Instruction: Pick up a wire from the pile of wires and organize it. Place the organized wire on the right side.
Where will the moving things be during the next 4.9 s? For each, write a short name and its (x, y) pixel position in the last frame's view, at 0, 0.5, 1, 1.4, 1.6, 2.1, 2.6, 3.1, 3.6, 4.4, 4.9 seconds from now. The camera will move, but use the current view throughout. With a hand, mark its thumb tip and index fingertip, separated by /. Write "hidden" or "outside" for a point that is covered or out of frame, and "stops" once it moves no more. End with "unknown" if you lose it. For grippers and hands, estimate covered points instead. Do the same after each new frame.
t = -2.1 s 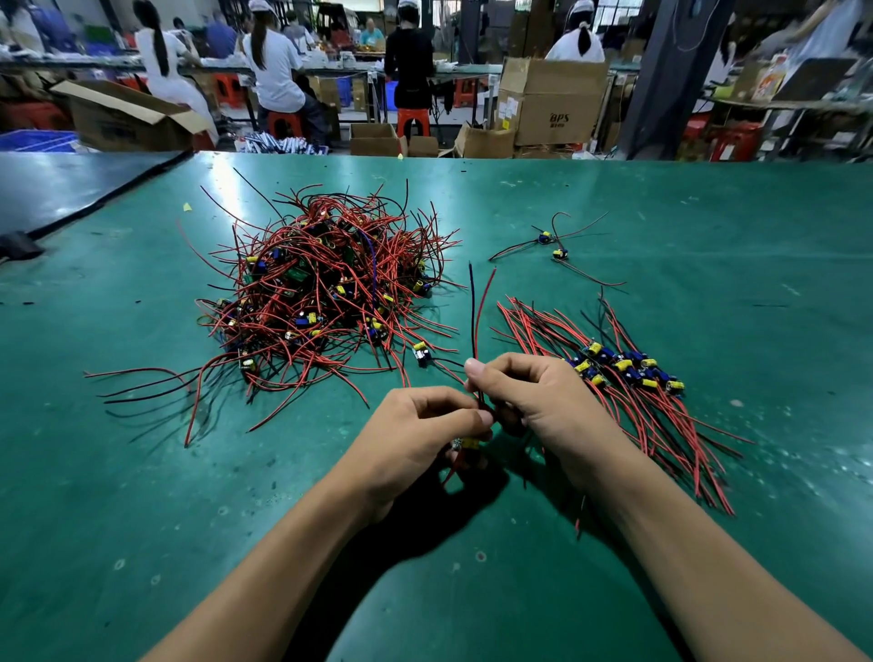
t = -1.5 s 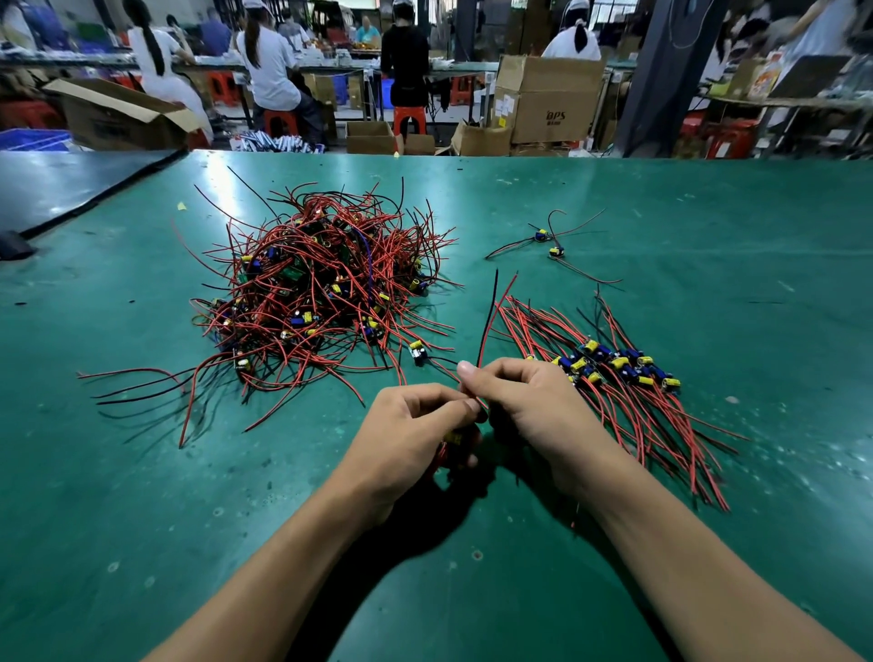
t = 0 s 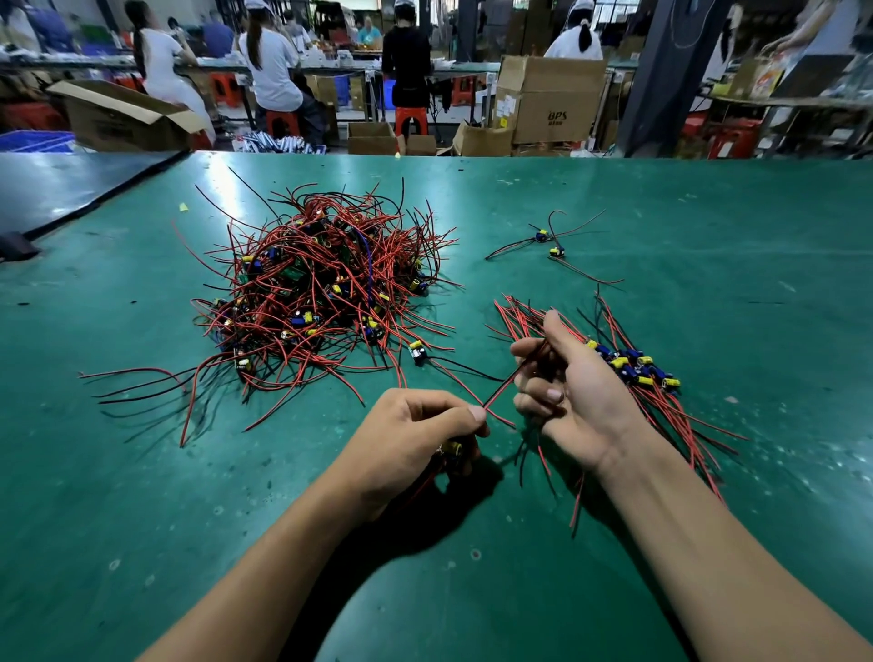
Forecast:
red and black wire with small circuit module: (454, 448) (447, 434) (460, 386) (525, 363) hidden hidden hidden (516, 361) stops
red and black wire with small circuit module: (417, 352) (417, 352) (417, 352) (417, 352) (417, 352) (417, 352) (414, 377) (442, 413) (448, 413) (455, 435) (451, 441)
left hand: (482, 414)/(485, 438) (467, 386)/(475, 406) (409, 334)/(444, 348) (426, 349)/(463, 382) (439, 370)/(457, 391) (445, 398)/(448, 422) (414, 345)/(431, 363) (452, 386)/(468, 393) (452, 388)/(477, 394) (466, 409)/(476, 422) (471, 413)/(474, 424)
right hand: (546, 308)/(520, 350) (550, 296)/(495, 339) (449, 395)/(452, 377) (534, 344)/(545, 324) (474, 374)/(474, 369) (425, 358)/(442, 345) (427, 394)/(432, 398) (456, 371)/(456, 385) (476, 365)/(468, 371) (449, 381)/(444, 386) (480, 355)/(471, 370)

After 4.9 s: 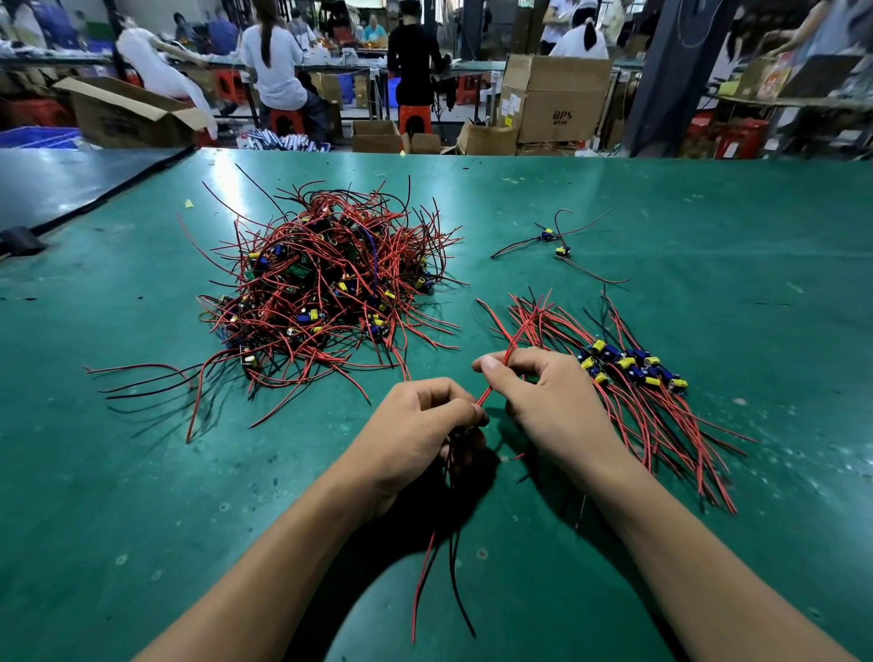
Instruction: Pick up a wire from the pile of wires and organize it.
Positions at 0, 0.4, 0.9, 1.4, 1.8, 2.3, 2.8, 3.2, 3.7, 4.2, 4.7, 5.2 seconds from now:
red and black wire with small circuit module: (460, 440) (461, 439) (462, 446) (458, 444) (451, 443) (449, 437) (444, 433) (445, 414) (422, 350) (468, 340) (452, 380) (486, 425)
left hand: (480, 412)/(483, 423) (481, 401)/(490, 418) (486, 410)/(481, 426) (484, 412)/(477, 430) (478, 414)/(474, 431) (479, 415)/(474, 432) (479, 411)/(472, 429) (457, 373)/(472, 392) (415, 341)/(444, 328) (449, 366)/(458, 334) (447, 352)/(467, 378) (489, 419)/(464, 407)
right hand: (489, 354)/(479, 369) (486, 346)/(465, 377) (490, 350)/(480, 380) (539, 314)/(507, 354) (525, 326)/(504, 362) (539, 324)/(528, 361) (552, 320)/(527, 357) (543, 315)/(531, 354) (426, 421)/(451, 405) (476, 347)/(456, 373) (466, 380)/(470, 411) (464, 386)/(458, 385)

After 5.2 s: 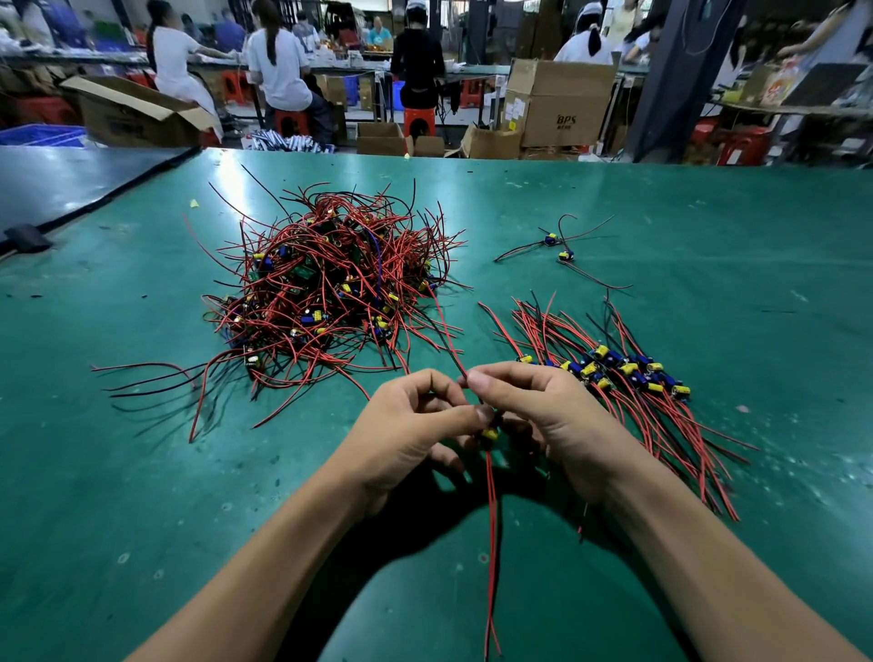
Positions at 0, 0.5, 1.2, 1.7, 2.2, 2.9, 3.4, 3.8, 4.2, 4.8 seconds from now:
red and black wire with small circuit module: (488, 427) (483, 426) (470, 419) (474, 441) (481, 443) (456, 457) (455, 458) (453, 459) (449, 455) (452, 445)
left hand: (491, 421)/(466, 410) (484, 414)/(491, 410) (475, 398)/(485, 407) (482, 417)/(492, 430) (499, 425)/(504, 435) (484, 410)/(488, 424) (487, 415)/(490, 425) (485, 415)/(495, 422) (483, 413)/(492, 422) (482, 401)/(491, 410)
right hand: (467, 388)/(460, 387) (488, 360)/(495, 369) (473, 373)/(477, 388) (456, 375)/(444, 401) (512, 329)/(493, 367) (485, 358)/(476, 383) (538, 324)/(525, 347) (479, 354)/(457, 384) (519, 334)/(507, 382) (553, 317)/(485, 342)

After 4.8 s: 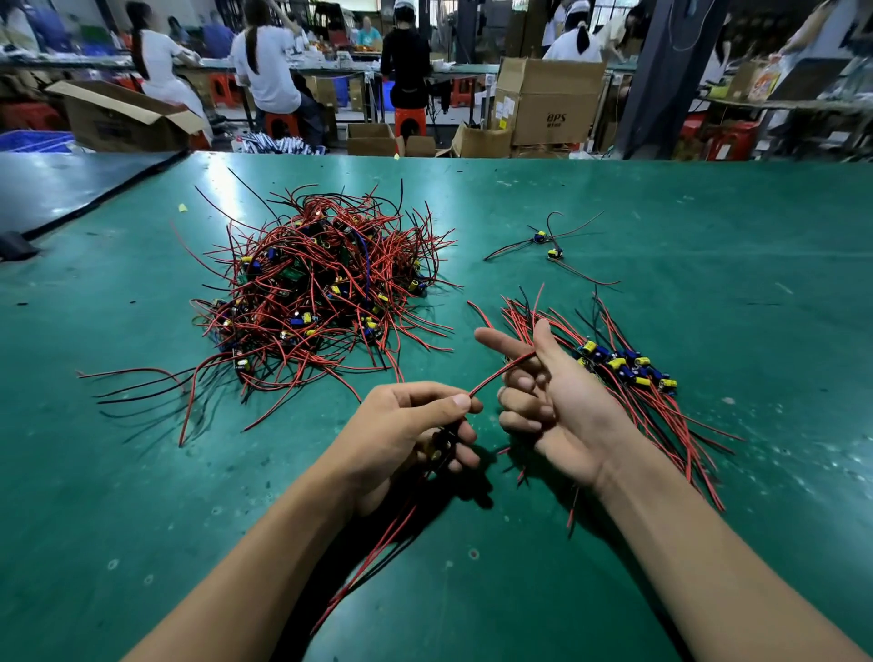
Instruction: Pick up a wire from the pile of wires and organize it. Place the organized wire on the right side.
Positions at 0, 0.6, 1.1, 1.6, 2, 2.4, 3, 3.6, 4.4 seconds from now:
red and black wire with small circuit module: (441, 444) (453, 394) (549, 367) hidden hidden hidden hidden hidden hidden
red and black wire with small circuit module: (370, 329) (370, 329) (370, 329) (370, 329) (362, 330) (386, 365) (426, 395) (434, 372) (429, 387)
red and black wire with small circuit module: hidden hidden hidden hidden hidden (381, 377) (439, 437) (420, 394) (476, 478)
left hand: (469, 399)/(479, 408) (379, 327)/(437, 339) (392, 339)/(447, 369) (380, 377)/(369, 344) (364, 369)/(363, 348) (357, 366)/(358, 360) (431, 396)/(429, 392) (420, 346)/(403, 392) (421, 353)/(416, 370)
right hand: (539, 314)/(473, 340) (435, 408)/(441, 371) (518, 363)/(547, 329) (404, 381)/(400, 380) (384, 367)/(392, 362) (446, 424)/(445, 424) (444, 403)/(446, 409) (455, 364)/(441, 365) (436, 392)/(419, 374)

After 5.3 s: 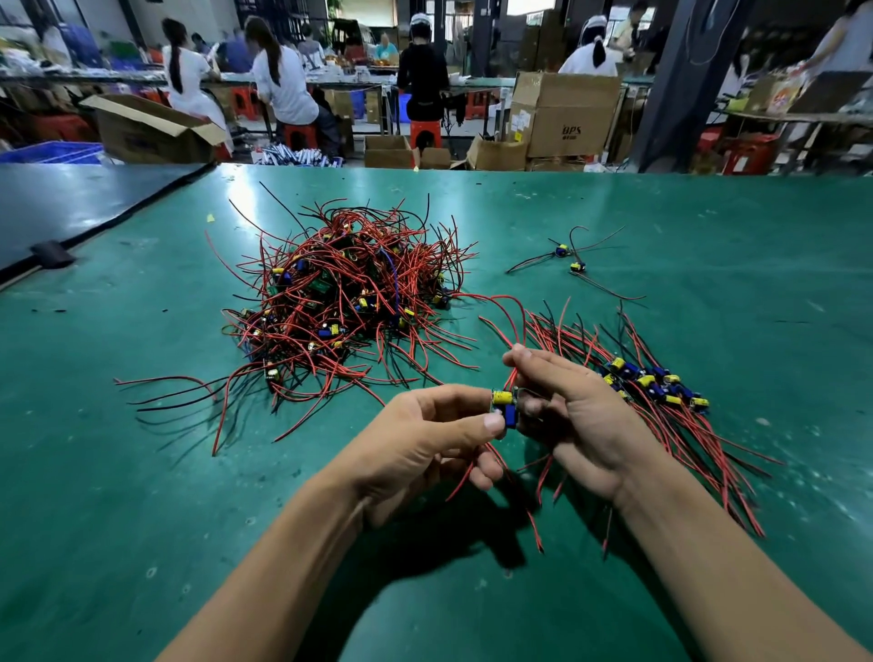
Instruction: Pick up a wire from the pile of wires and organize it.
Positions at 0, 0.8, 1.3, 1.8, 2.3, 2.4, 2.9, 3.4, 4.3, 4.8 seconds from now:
red and black wire with small circuit module: (505, 408) (478, 442) (476, 449) (480, 468) (470, 453) (464, 449) (461, 453) (470, 462) (459, 469) (454, 467)
left hand: (502, 433)/(508, 416) (488, 422)/(488, 430) (493, 409)/(494, 430) (506, 430)/(497, 450) (493, 414)/(501, 426) (488, 411)/(496, 426) (498, 414)/(508, 429) (498, 406)/(508, 418) (489, 405)/(501, 411) (493, 402)/(506, 417)
right hand: (516, 355)/(503, 362) (482, 381)/(487, 409) (479, 372)/(484, 404) (512, 355)/(511, 378) (497, 368)/(487, 380) (473, 396)/(457, 397) (503, 356)/(511, 377) (493, 362)/(490, 391) (520, 352)/(496, 354) (498, 364)/(505, 378)

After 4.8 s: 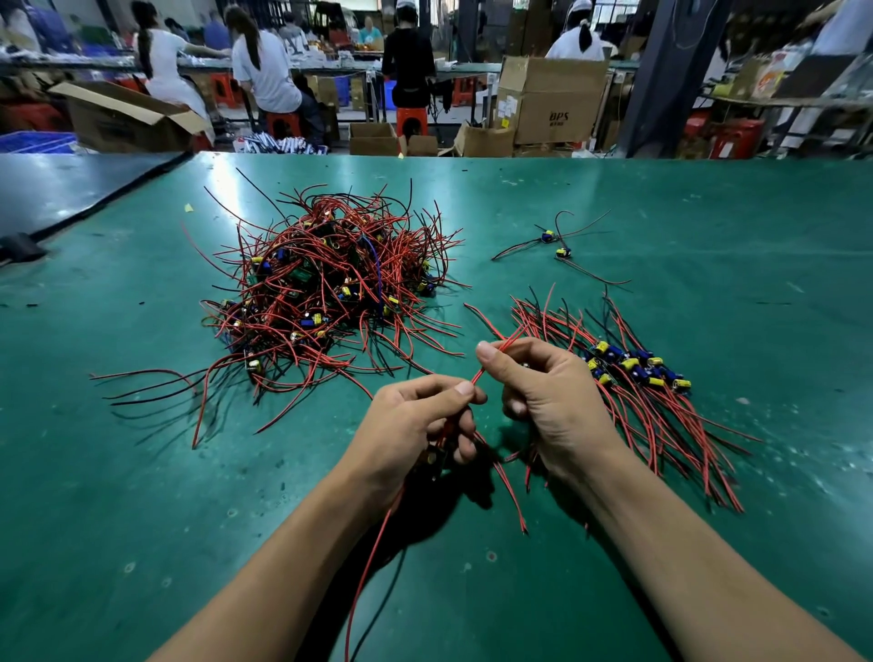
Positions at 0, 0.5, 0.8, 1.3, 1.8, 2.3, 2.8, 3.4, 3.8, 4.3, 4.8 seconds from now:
red and black wire with small circuit module: (435, 453) (442, 453) (445, 455) (424, 437) (403, 400) (453, 347) (465, 419) (446, 428) (448, 443) (461, 443) (452, 440)
left hand: (474, 388)/(488, 402) (481, 394)/(494, 404) (483, 398)/(498, 404) (448, 370)/(461, 375) (371, 351)/(378, 353) (439, 386)/(434, 348) (470, 397)/(456, 392) (459, 390)/(467, 403) (463, 387)/(464, 402) (481, 404)/(489, 413) (479, 388)/(488, 405)
right hand: (479, 349)/(486, 363) (512, 323)/(512, 350) (515, 340)/(527, 357) (499, 345)/(474, 369) (403, 451)/(440, 410) (478, 346)/(466, 361) (464, 378)/(473, 389) (462, 373)/(467, 374) (460, 370)/(468, 390) (481, 348)/(472, 358) (475, 349)/(466, 360)

